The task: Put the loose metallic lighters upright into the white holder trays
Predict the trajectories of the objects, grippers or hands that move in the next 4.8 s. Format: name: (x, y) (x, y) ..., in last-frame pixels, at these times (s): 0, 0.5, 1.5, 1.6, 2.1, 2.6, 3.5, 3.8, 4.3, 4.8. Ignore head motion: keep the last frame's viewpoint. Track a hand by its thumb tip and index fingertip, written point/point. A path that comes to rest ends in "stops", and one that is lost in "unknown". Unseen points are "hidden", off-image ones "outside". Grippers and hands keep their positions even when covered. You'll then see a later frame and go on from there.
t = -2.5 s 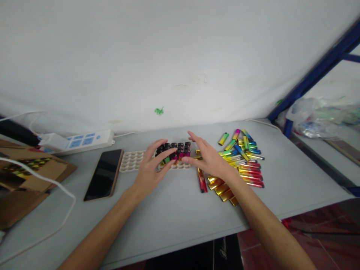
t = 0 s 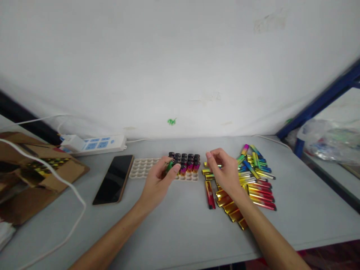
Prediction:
green and gold lighter: (169, 167) (163, 168) (182, 172) (182, 171) (186, 168) (186, 168) (192, 166) stops
green and gold lighter: (216, 164) (216, 164) (216, 164) (216, 164) (216, 164) (216, 164) (214, 153) (211, 159) (183, 183) (174, 173)
left hand: (180, 165)/(174, 172) (172, 165)/(169, 175) (195, 173)/(194, 168) (194, 171)/(193, 167) (194, 168)/(192, 164) (191, 169)/(192, 160) (181, 170)/(182, 152) (171, 168)/(175, 161) (188, 167)/(189, 183) (186, 169)/(175, 183)
right hand: (207, 155)/(208, 161) (204, 156)/(206, 161) (192, 182)/(195, 146) (191, 181)/(195, 146) (192, 179)/(194, 147) (191, 181)/(195, 146) (213, 156)/(214, 154) (214, 156)/(213, 155) (188, 179)/(184, 169) (213, 150)/(204, 155)

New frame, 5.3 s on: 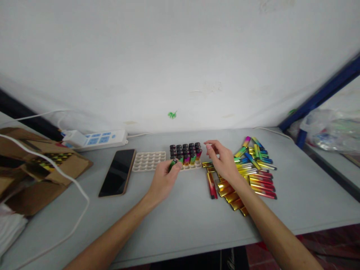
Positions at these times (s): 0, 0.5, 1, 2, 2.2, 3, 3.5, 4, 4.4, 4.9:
green and gold lighter: (172, 164) (175, 163) (190, 157) (199, 155) stops
blue and gold lighter: (209, 164) (209, 164) (210, 162) (211, 159) (218, 149) (186, 159) (168, 152) (164, 167) (162, 166) (162, 160)
left hand: (181, 162)/(172, 174) (187, 161)/(179, 161) (202, 158)/(201, 154) (198, 158)/(202, 151) (199, 158)/(205, 149) (179, 153)/(183, 153) (171, 152)/(172, 160) (176, 163)/(164, 176) (172, 161)/(163, 175) (173, 156)/(163, 161)
right hand: (207, 145)/(204, 144) (196, 170)/(198, 138) (197, 169)/(198, 140) (206, 159)/(206, 156) (212, 144)/(211, 138) (194, 167)/(197, 162) (212, 144)/(211, 147) (208, 146)/(207, 143) (207, 146)/(206, 142) (195, 164)/(199, 141)

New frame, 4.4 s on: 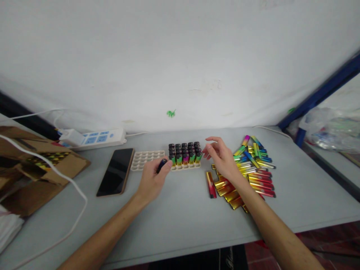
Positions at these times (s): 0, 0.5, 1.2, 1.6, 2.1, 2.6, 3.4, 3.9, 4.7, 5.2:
blue and gold lighter: (161, 165) (160, 159) (167, 162) (167, 160) (166, 164) (174, 162) (176, 156) stops
blue and gold lighter: (219, 165) (219, 165) (219, 165) (219, 165) (219, 165) (219, 165) (213, 153) (206, 155) (188, 170) (182, 163)
left hand: (171, 160)/(162, 174) (172, 155)/(163, 160) (171, 154)/(175, 154) (173, 163)/(174, 158) (172, 166)/(174, 163) (175, 166)/(181, 159) (176, 164)/(182, 157) (176, 163)/(176, 155) (190, 169)/(192, 175) (186, 168)/(188, 168)
right hand: (207, 145)/(205, 141) (195, 163)/(198, 139) (195, 169)/(198, 138) (195, 168)/(196, 139) (196, 168)/(196, 140) (212, 156)/(211, 152) (211, 154)/(211, 152) (201, 158)/(202, 152) (192, 167)/(192, 161) (212, 141)/(205, 146)

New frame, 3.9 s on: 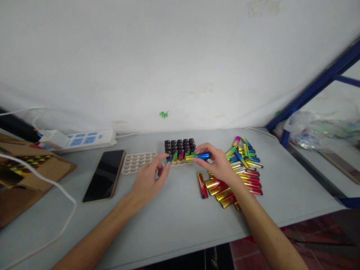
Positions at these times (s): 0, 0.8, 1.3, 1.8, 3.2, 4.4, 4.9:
blue and gold lighter: (198, 157) (181, 172) (174, 166) (161, 172) (173, 157) (173, 157) (178, 153)
left hand: (169, 165)/(169, 157) (182, 172)/(184, 177) (178, 170)/(180, 170) (171, 167)/(160, 180) (178, 157)/(178, 151) (175, 157)/(179, 151) (174, 164)/(167, 140)
right hand: (193, 160)/(195, 154) (184, 169)/(185, 163) (204, 143)/(197, 148) (201, 146)/(196, 150) (190, 164)/(192, 139) (192, 163)/(191, 139) (218, 143)/(219, 135)

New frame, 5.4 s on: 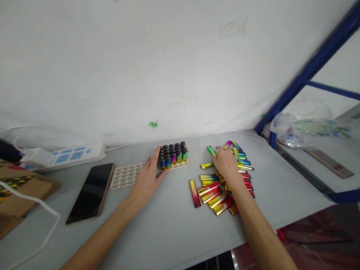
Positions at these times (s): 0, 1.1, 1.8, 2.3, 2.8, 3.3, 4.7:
green and gold lighter: (213, 152) (151, 165) (151, 177) (153, 175) (156, 172) (161, 171) (173, 165)
left hand: (167, 168)/(158, 147) (160, 165)/(164, 168) (162, 171)/(155, 184) (165, 169)/(160, 184) (166, 169)/(160, 172) (163, 166)/(162, 171) (167, 172)/(172, 158)
right hand: (215, 155)/(216, 152) (190, 155)/(189, 162) (185, 161)/(185, 167) (186, 161)/(188, 154) (179, 170)/(186, 144) (178, 169)/(182, 142) (183, 167)/(184, 147)

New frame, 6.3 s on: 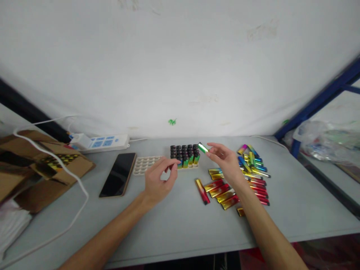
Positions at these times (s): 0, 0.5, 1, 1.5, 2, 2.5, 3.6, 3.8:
green and gold lighter: (206, 150) (171, 163) (168, 167) (169, 169) (180, 173) (186, 166) (189, 160) (193, 160)
left hand: (174, 164)/(179, 164) (173, 160)/(178, 162) (178, 163)/(169, 175) (176, 167)/(169, 176) (188, 173)/(180, 170) (191, 167)/(188, 166) (193, 163)/(192, 160) (193, 163)/(194, 159)
right hand: (207, 154)/(207, 146) (192, 164)/(197, 163) (202, 158)/(201, 155) (202, 161)/(199, 153) (195, 169)/(195, 148) (194, 169)/(196, 147) (195, 169)/(195, 146) (201, 162)/(199, 145)

